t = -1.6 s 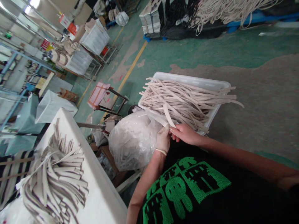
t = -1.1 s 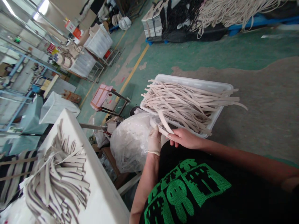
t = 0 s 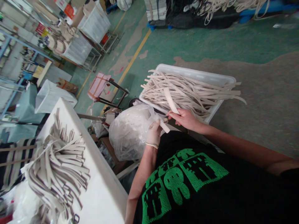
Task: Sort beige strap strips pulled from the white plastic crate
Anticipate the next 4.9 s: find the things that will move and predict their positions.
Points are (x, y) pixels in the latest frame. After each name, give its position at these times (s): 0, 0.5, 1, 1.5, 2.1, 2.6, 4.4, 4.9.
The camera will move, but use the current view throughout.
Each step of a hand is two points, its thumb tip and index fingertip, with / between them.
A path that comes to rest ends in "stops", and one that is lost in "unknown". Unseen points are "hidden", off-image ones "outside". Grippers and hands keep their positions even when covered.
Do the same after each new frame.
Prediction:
beige strap strip: (165, 127) (166, 112) (167, 127) (171, 126) (171, 116) (179, 105) hidden (163, 93)
beige strap strip: (171, 103) (178, 97) (203, 118) (170, 96) (167, 78) (206, 22) hidden (158, 125)
left hand: (161, 118)/(164, 120) (159, 116)/(177, 124) (133, 109)/(136, 106) (160, 119)/(165, 118) (175, 121)/(178, 121) (182, 116)/(184, 119) (81, 143)/(76, 145) (122, 126)/(125, 130)
right hand: (167, 115)/(166, 118) (166, 113)/(166, 115) (201, 139)/(206, 141) (159, 112)/(163, 111) (161, 99)/(163, 99) (175, 79)/(178, 82) unknown

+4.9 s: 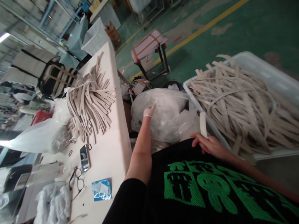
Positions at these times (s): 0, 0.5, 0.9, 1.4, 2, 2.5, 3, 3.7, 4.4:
beige strap strip: (204, 126) (205, 123) (199, 117) (195, 113) (187, 104) (193, 97) (196, 135) (192, 135) (198, 134)
small clear plastic sleeve: hidden (155, 119) (145, 113) (185, 126) (187, 125) (187, 129) (183, 119) stops
left hand: (154, 103)/(154, 108) (157, 117)/(158, 120) (151, 116)/(152, 113) (182, 136)/(193, 132) (199, 137)/(196, 133) (194, 131)/(190, 134) (178, 113)/(183, 117) (182, 114)/(186, 118) (193, 119)/(192, 120)
right hand: (194, 134)/(189, 139) (194, 131)/(190, 133) (188, 125)/(185, 129) (174, 124)/(180, 127) (180, 118)/(179, 121) (184, 109)/(183, 115) (191, 148)/(202, 163) (188, 147)/(198, 160) (202, 144)/(199, 150)

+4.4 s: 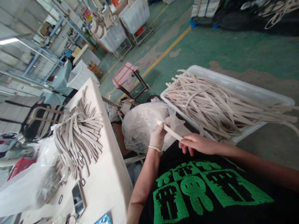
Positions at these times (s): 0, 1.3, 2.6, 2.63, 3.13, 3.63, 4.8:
beige strap strip: (174, 134) (199, 137) (191, 128) (189, 129) (190, 130) (187, 120) (179, 133)
small clear plastic sleeve: (161, 124) (187, 122) (187, 117) (183, 116) (182, 116) hidden hidden
left hand: (166, 122)/(168, 124) (194, 127)/(199, 128) (191, 119)/(192, 120) (189, 118)/(190, 119) (188, 118)/(188, 119) unknown
right hand: (177, 140)/(180, 147) (202, 142)/(209, 156) (193, 133)/(192, 140) (194, 134)/(192, 142) (195, 134)/(196, 144) (193, 124)/(194, 135) (217, 151)/(220, 159)

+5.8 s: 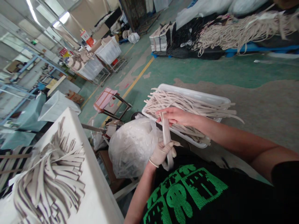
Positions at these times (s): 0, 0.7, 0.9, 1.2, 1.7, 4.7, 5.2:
beige strap strip: (167, 137) (172, 127) (174, 123) (176, 109) (178, 110) hidden hidden
right hand: (160, 116)/(155, 117) (170, 111)/(169, 115) (175, 103)/(173, 107) (176, 97)/(175, 99) (179, 99)/(179, 100) unknown

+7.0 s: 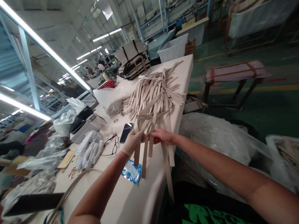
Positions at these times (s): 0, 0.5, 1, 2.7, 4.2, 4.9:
bunch of beige strap strips: (149, 138) (166, 138) (173, 127) outside outside outside
beige strap strip: (144, 159) (149, 142) stops
left hand: (146, 130)/(144, 133) (165, 147)/(160, 149) (170, 128)/(169, 119) outside (290, 147)/outside outside
right hand: (148, 136)/(147, 139) (152, 122)/(151, 121) (154, 112)/(150, 114) outside outside outside

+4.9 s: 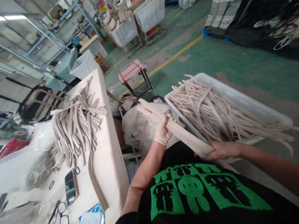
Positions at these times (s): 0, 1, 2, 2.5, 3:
bunch of beige strap strips: (182, 133) (177, 128) (195, 124) (194, 125) (190, 127)
left hand: (166, 113)/(166, 109) (175, 130)/(173, 131) (155, 126)/(155, 127) (157, 130)/(155, 132) (144, 127)/(144, 126)
right hand: (207, 159)/(199, 156) (178, 142)/(182, 148) (190, 133)/(196, 143) (188, 134)/(195, 143) (184, 128)/(183, 132)

